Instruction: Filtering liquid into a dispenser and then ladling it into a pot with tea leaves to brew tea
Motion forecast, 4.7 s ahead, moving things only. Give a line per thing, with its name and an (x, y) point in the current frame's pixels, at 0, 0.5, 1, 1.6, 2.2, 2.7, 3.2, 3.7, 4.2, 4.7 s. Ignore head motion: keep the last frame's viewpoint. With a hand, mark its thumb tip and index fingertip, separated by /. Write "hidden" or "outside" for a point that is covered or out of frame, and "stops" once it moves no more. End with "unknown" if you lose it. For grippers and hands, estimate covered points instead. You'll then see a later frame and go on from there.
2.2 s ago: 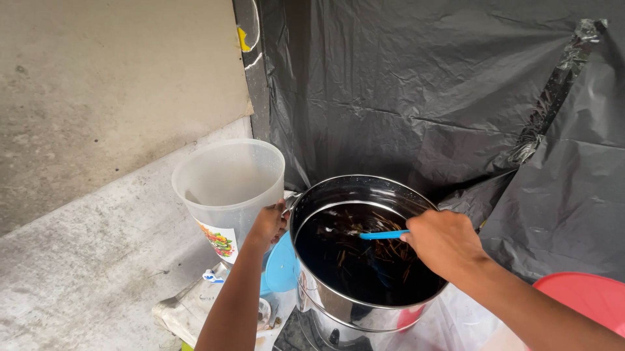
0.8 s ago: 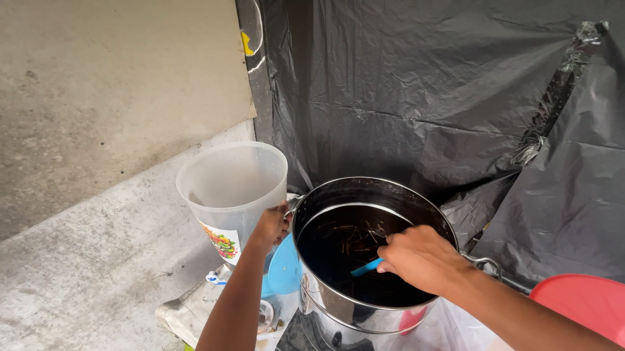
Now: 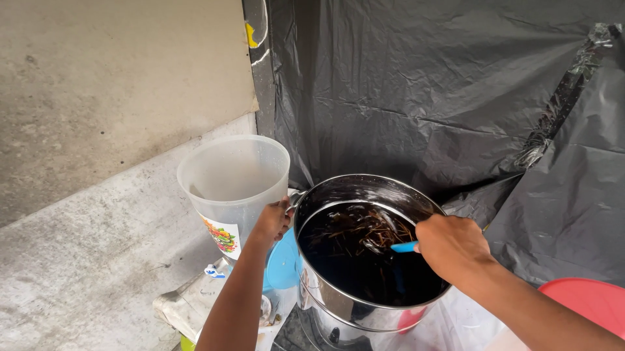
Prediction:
blue plastic ladle: (403, 248) (413, 285) (372, 269) (385, 235) (414, 260) (400, 284) (370, 254) (393, 238) (409, 269) (375, 282)
right hand: (420, 244)/(434, 254) (418, 284)/(439, 271) (382, 269)/(406, 264) (406, 237)/(407, 230) (423, 253)/(432, 255) (423, 268)/(428, 262) (387, 249)/(390, 249) (414, 230)/(426, 244) (411, 256)/(429, 259) (379, 273)/(400, 270)

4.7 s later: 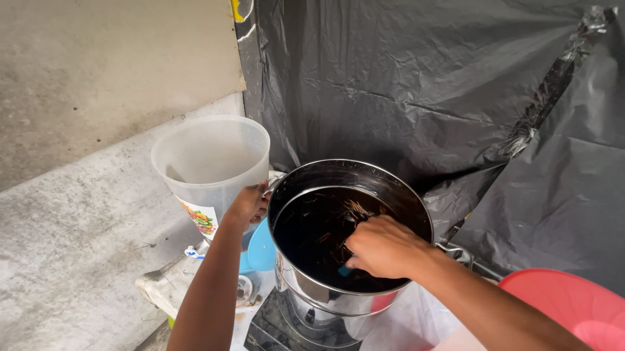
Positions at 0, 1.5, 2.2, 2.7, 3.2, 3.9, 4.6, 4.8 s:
blue plastic ladle: (346, 269) (362, 273) (355, 220) (378, 250) (356, 271) (363, 223) (372, 275) (351, 273)
right hand: (350, 261)/(372, 259) (369, 271)/(390, 267) (373, 221)/(390, 231) (381, 231)/(392, 249) (366, 264)/(387, 254) (382, 223)/(399, 234) (374, 270)/(398, 264) (359, 270)/(387, 262)

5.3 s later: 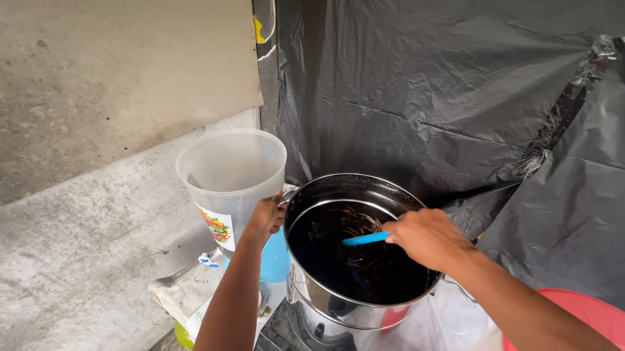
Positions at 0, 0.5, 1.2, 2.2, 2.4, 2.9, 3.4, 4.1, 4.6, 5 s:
blue plastic ladle: (366, 239) (395, 253) (358, 274) (396, 267) (394, 279) (347, 268) (384, 236) (384, 282) (355, 251) (386, 241)
right hand: (389, 241)/(401, 248) (405, 245)/(418, 256) (372, 272)/(394, 273) (426, 253)/(416, 267) (429, 262)/(418, 273) (381, 255)/(367, 263) (409, 233)/(415, 247) (401, 274)/(410, 278) (370, 251)/(387, 262) (403, 237)/(415, 251)

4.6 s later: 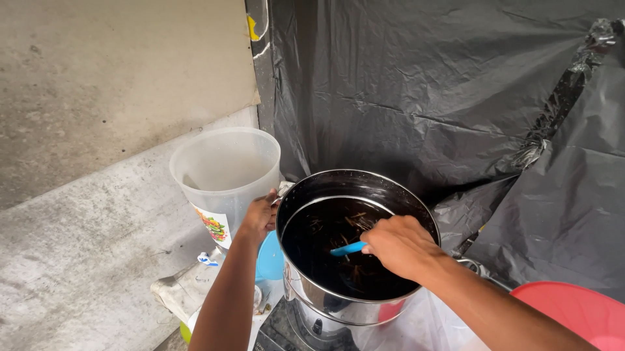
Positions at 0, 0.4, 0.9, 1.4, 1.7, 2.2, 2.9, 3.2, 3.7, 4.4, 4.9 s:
blue plastic ladle: (349, 249) (381, 238) (386, 280) (355, 261) (363, 239) (394, 264) (352, 261) (360, 236) (357, 240) (353, 245) (388, 250)
right hand: (363, 248)/(381, 259) (398, 233)/(410, 247) (395, 273)/(404, 277) (359, 259)/(382, 267) (379, 234)/(391, 249) (403, 248)/(409, 257) (360, 259)/(378, 265) (380, 229)/(391, 244) (390, 250)/(396, 268) (368, 246)/(381, 250) (403, 242)/(408, 252)

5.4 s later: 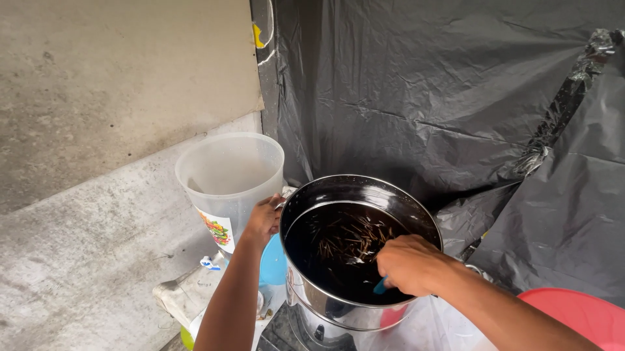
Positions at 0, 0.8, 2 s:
blue plastic ladle: (381, 286) (383, 244) (351, 249)
right hand: (389, 285)/(406, 274) (405, 240)/(408, 254) (378, 248)/(377, 260)

